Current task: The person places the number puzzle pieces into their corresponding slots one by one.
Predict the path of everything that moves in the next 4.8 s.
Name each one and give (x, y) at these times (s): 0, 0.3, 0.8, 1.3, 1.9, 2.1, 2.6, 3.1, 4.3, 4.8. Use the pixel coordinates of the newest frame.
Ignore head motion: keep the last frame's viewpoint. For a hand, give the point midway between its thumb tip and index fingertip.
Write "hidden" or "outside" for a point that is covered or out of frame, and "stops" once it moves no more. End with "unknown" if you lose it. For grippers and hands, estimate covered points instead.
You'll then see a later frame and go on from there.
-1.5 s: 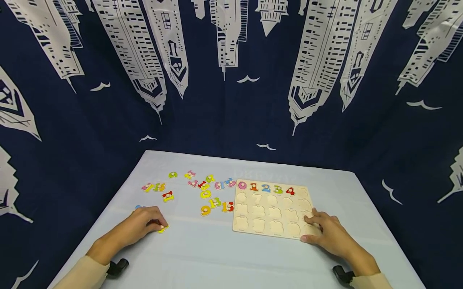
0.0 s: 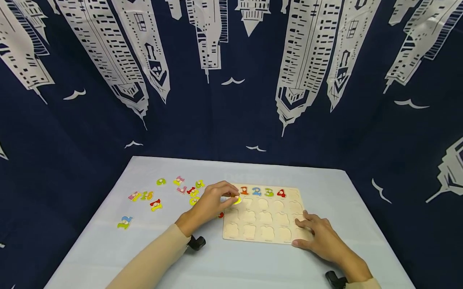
yellow number 5 puzzle piece: (237, 200) (267, 196) (292, 197) stops
green number 6 puzzle piece: (161, 181) (161, 181) (161, 181) (161, 181) (161, 181) (161, 181) (160, 179) (160, 181) (185, 183) (218, 195)
left hand: (244, 199) (273, 194) (299, 194) (300, 194) (269, 189) (235, 182) (170, 178) (166, 181) (190, 183) (225, 194)

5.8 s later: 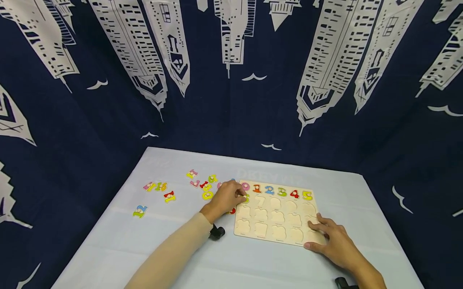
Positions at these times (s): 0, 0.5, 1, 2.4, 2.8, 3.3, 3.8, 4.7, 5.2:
pink number 7 puzzle piece: (195, 183) (195, 183) (195, 183) (194, 186) (193, 187) (219, 190) (254, 197) (260, 201) (260, 201)
left hand: (250, 198) (249, 199) (247, 196) (201, 188) (201, 189) (227, 188) (261, 195) (268, 199) (268, 200)

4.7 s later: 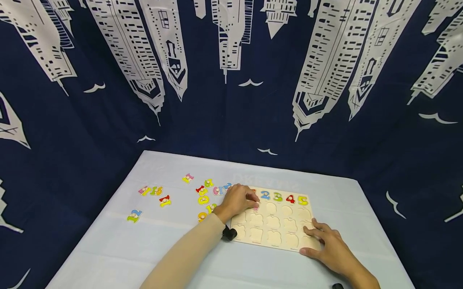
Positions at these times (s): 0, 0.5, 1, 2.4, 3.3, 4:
yellow number 8 puzzle piece: (203, 200) (203, 200) hidden (216, 197) (264, 203) (272, 208)
left hand: (264, 203) (264, 204) (246, 195) (222, 197) (269, 202) (278, 207)

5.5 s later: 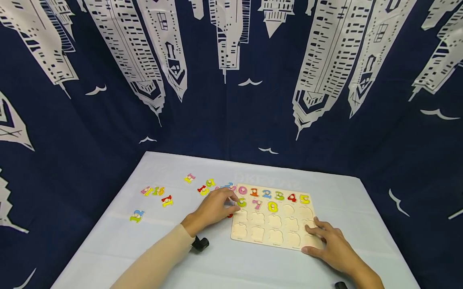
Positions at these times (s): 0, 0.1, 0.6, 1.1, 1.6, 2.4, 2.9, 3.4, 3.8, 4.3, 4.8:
orange number 9 puzzle piece: hidden hidden hidden (207, 216) (208, 216) (236, 207) (262, 206) (281, 209) (286, 210) stops
left hand: (244, 206) (238, 206) (218, 214) (213, 217) (216, 216) (247, 209) (270, 208) (290, 210) (295, 211) stops

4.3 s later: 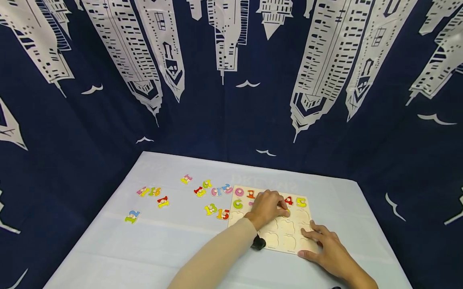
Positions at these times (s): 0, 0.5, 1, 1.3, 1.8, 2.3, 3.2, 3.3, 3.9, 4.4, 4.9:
left hand: (292, 212) (292, 214) (293, 213) (292, 212) (292, 213) (283, 210) (225, 207) (221, 208) (215, 205) (222, 193) (222, 198)

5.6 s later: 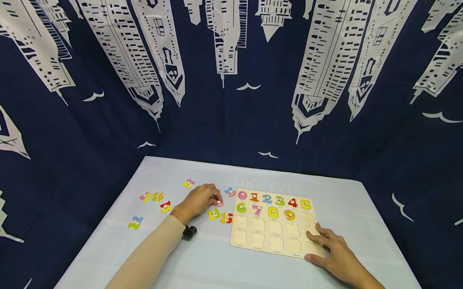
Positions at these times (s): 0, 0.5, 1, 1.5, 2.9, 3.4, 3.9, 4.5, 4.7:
blue and pink number 10 puzzle piece: (218, 202) (230, 195) (273, 209) (304, 218) stops
left hand: (225, 203) (237, 195) (279, 207) (310, 217) (289, 207) (232, 201) (174, 204) stops

